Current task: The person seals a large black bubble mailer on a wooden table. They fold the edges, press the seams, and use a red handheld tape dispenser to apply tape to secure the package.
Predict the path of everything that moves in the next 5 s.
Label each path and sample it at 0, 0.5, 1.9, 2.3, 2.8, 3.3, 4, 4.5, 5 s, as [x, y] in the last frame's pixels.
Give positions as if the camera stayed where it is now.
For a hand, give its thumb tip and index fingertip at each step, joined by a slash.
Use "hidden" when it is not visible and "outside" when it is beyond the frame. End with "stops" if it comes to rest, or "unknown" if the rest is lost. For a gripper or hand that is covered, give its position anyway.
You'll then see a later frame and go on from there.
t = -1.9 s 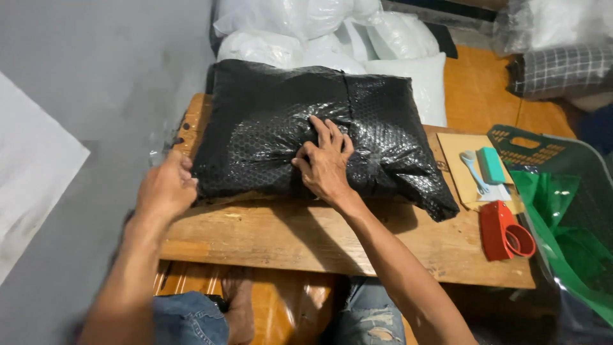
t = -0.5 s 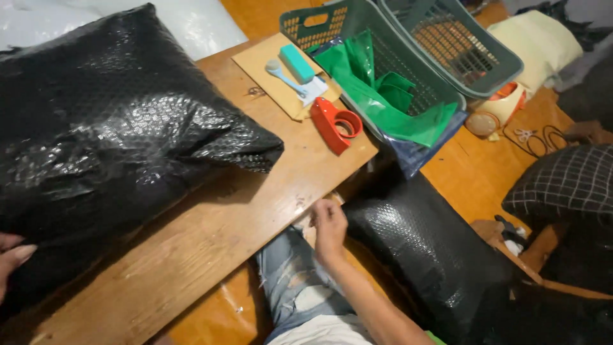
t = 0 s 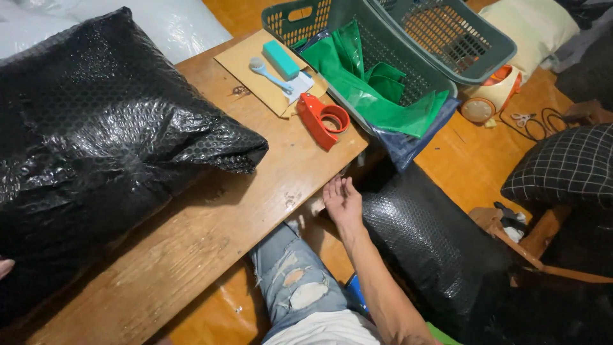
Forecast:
large black bubble mailer package: [78, 156] [69, 157] outside outside outside outside outside outside outside
right hand: [349, 176]/[344, 180] [349, 173]/[362, 174] outside outside outside outside outside [3, 248]/outside outside

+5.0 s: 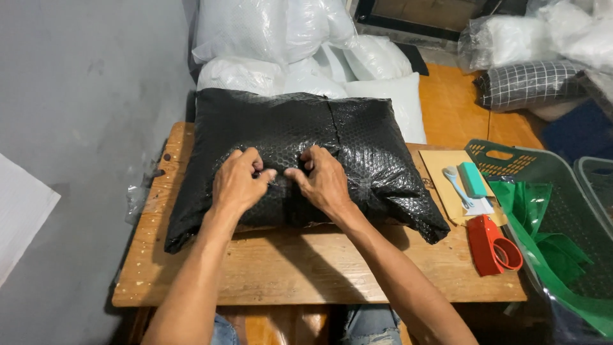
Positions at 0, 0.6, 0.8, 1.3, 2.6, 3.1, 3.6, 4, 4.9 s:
large black bubble mailer package: [297, 160] [297, 162] [297, 162] [295, 162] [280, 166] [284, 163] [289, 160] stops
left hand: [271, 176]/[260, 171] [269, 188]/[258, 171] [281, 194]/[260, 171] [264, 199]/[259, 174] [230, 173]/[227, 161] unknown
right hand: [287, 174]/[304, 160] [280, 203]/[300, 166] [289, 198]/[301, 166] [298, 186]/[302, 170] [452, 283]/[450, 284] [516, 321]/[496, 316] [526, 310]/[535, 320] [369, 293]/[371, 282] [338, 264]/[351, 245]

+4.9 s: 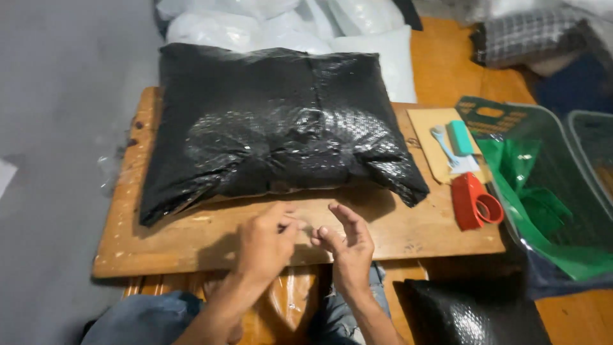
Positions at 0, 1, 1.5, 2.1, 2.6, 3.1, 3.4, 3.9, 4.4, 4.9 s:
large black bubble mailer package: [273, 127] [273, 127] [287, 121] [288, 118] [275, 119] [271, 118] [273, 116] [272, 119] [273, 119] [276, 114]
left hand: [299, 223]/[298, 208] [402, 220]/[403, 215] [426, 197]/[426, 194] [424, 171]/[423, 174] [412, 169]/[407, 175] [404, 169]/[401, 175] [420, 167]/[413, 174] [418, 177]/[415, 168] [422, 171]/[431, 156] [417, 178]/[420, 161]
right hand: [323, 228]/[336, 209] [414, 228]/[410, 229] [454, 208]/[467, 197] [452, 183]/[456, 180] [434, 172]/[438, 167] [429, 172]/[433, 167] [424, 175]/[429, 167] [422, 177]/[423, 177] [418, 179]/[418, 176] [418, 181]/[413, 182]

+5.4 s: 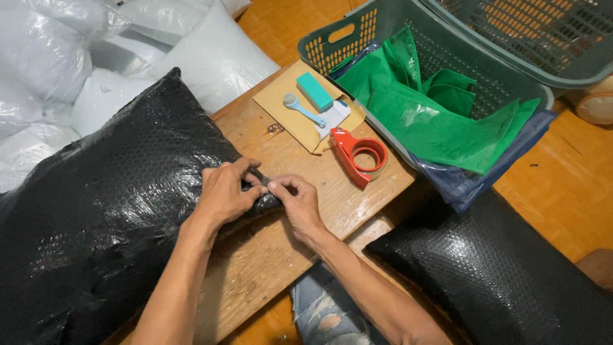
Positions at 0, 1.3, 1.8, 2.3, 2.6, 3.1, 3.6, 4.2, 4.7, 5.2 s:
large black bubble mailer package: [101, 216] [106, 212] [101, 216] [98, 217] [99, 219] [98, 237] [147, 198] [135, 201] [135, 216] [135, 216]
red handheld tape dispenser: [357, 156] [357, 156] [357, 156] [357, 156] [357, 156] [357, 156] [357, 156] [361, 156] [295, 310] outside
left hand: [262, 192]/[260, 166] [258, 186]/[259, 178] [252, 191]/[259, 186] [248, 186]/[257, 174] [243, 184]/[249, 169] outside [57, 292]/[51, 281] [76, 314]/[18, 311] [211, 339]/[247, 320] outside/[234, 326]
right hand: [269, 185]/[271, 184] [270, 181]/[263, 180] [263, 199]/[264, 184] [259, 194]/[257, 183] [261, 198]/[266, 186] [259, 199]/[266, 187] [294, 145]/[305, 132] [352, 181]/[365, 174] [302, 331]/[302, 316] outside

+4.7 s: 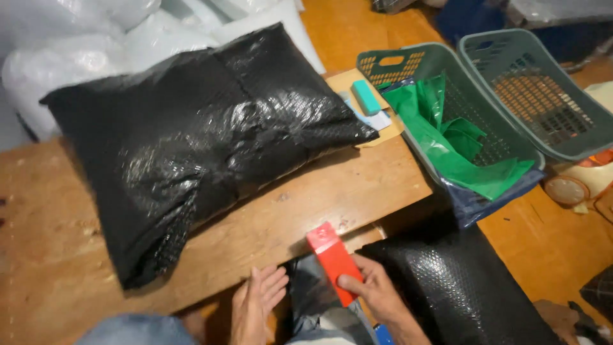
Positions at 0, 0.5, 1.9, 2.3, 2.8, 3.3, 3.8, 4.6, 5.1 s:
red handheld tape dispenser: [334, 262] [292, 306] [294, 312] stops
left hand: [250, 270]/[274, 267] [232, 276]/[267, 267] [261, 279]/[270, 270] [244, 275]/[270, 271] [246, 275]/[267, 271] [260, 277]/[268, 268] [262, 282]/[270, 272] [262, 277]/[253, 263] [265, 278]/[255, 263]
right hand: [340, 279]/[335, 271] [303, 327]/[301, 319] outside/[293, 330] outside/[292, 320] outside/[292, 324] outside/[296, 325] outside/[296, 319] [295, 344]/[302, 325] outside/[296, 324]

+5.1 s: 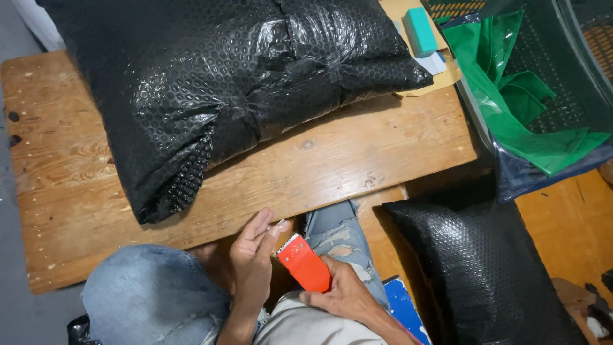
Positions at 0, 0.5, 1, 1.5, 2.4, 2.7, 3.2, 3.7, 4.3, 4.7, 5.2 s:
red handheld tape dispenser: [305, 264] [306, 264] [308, 260] [314, 268] [438, 119] [438, 133] stops
left hand: [277, 228]/[268, 210] [267, 222]/[268, 207] [296, 243]/[281, 212] [294, 235]/[300, 224] [240, 234]/[271, 198] [240, 240]/[270, 203] [269, 272]/[263, 213] [258, 274]/[260, 211] [282, 244]/[261, 217] [277, 244]/[257, 218] [283, 245]/[260, 218]
right hand: [301, 295]/[305, 274] [304, 296]/[307, 273] [305, 293]/[313, 277] [303, 296]/[315, 284] [417, 130]/[446, 129] [354, 190]/[354, 178] [296, 231]/[292, 227] [299, 248]/[295, 245] [295, 242]/[288, 243] [284, 240]/[288, 223] [290, 236]/[295, 217]

